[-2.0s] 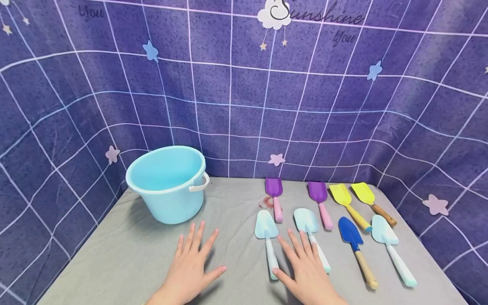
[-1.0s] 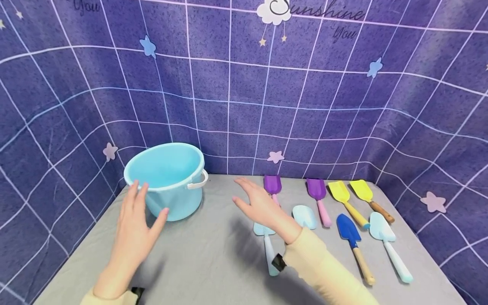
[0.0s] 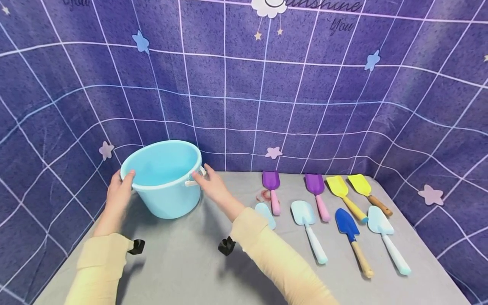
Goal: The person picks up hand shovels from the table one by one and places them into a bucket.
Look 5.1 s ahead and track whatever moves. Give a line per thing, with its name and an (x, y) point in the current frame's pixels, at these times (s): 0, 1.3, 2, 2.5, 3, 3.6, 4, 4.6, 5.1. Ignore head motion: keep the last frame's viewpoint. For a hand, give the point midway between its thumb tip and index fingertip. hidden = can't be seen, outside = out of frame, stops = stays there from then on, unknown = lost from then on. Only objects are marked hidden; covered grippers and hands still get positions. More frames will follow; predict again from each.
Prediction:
light blue plastic bucket: (164, 178) (164, 173) (173, 175) (187, 187) (199, 202) (205, 206) stops
left hand: (121, 168) (125, 170) (132, 175) (146, 190) (160, 206) (167, 216) (159, 210) (166, 177) (174, 182)
right hand: (195, 168) (192, 168) (205, 169) (222, 183) (235, 193) (239, 196) stops

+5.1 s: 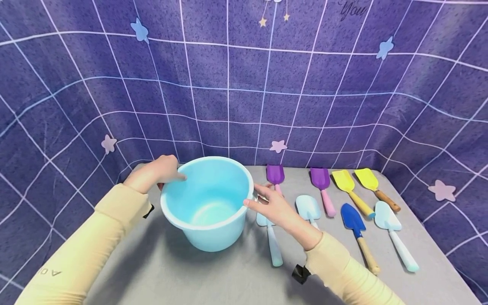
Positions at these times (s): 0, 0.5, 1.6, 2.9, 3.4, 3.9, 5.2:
pale blue pointed shovel: (271, 231) (271, 231) (271, 231) (273, 231) (279, 224) (286, 213) (280, 164)
right hand: (244, 192) (256, 196) (271, 240) (275, 240) (283, 225) (291, 214) (287, 161)

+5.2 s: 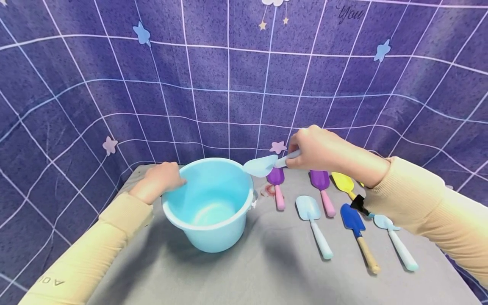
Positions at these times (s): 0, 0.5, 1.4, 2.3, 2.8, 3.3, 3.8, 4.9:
pale blue pointed shovel: (281, 162) (253, 171) (222, 197) (212, 213) (210, 217) (211, 219) (212, 222) (221, 215)
right hand: (287, 161) (257, 169) (220, 194) (207, 210) (209, 214) (212, 212) (216, 212) (216, 209)

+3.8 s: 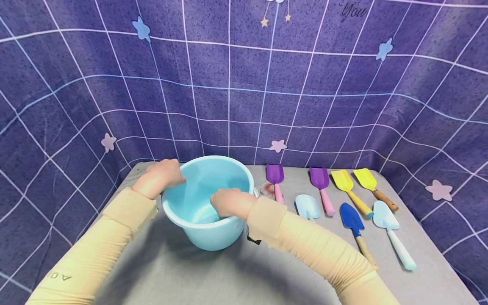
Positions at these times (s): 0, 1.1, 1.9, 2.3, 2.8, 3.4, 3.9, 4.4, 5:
pale blue pointed shovel: (212, 220) (221, 214) stops
right hand: (216, 211) (216, 208) (242, 181) (270, 189) (300, 203) (311, 227) (312, 237) (312, 237) (321, 230)

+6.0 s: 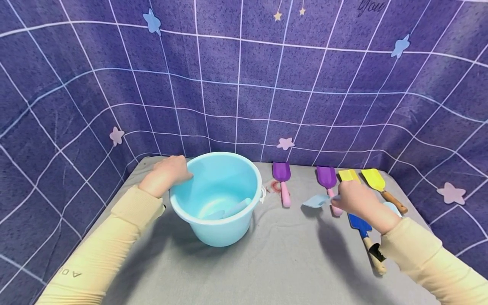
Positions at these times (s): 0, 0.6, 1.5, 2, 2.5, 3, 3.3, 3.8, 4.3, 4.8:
pale blue square shovel: (332, 200) (331, 180) (296, 148) (263, 153) (243, 165) (230, 175) (226, 180) (218, 196) (221, 202) (225, 203)
right hand: (334, 202) (333, 184) (306, 148) (274, 151) (251, 161) (236, 170) (230, 175) (219, 189) (219, 195) (225, 197)

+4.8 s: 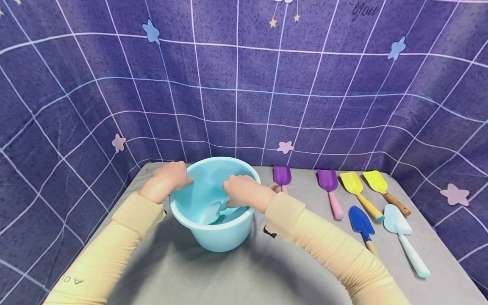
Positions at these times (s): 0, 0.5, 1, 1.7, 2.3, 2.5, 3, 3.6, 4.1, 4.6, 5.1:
right hand: (225, 201) (225, 203) (227, 203) (228, 201) (230, 184) (232, 174) (259, 159) (280, 169) (279, 184) (280, 190) (278, 195)

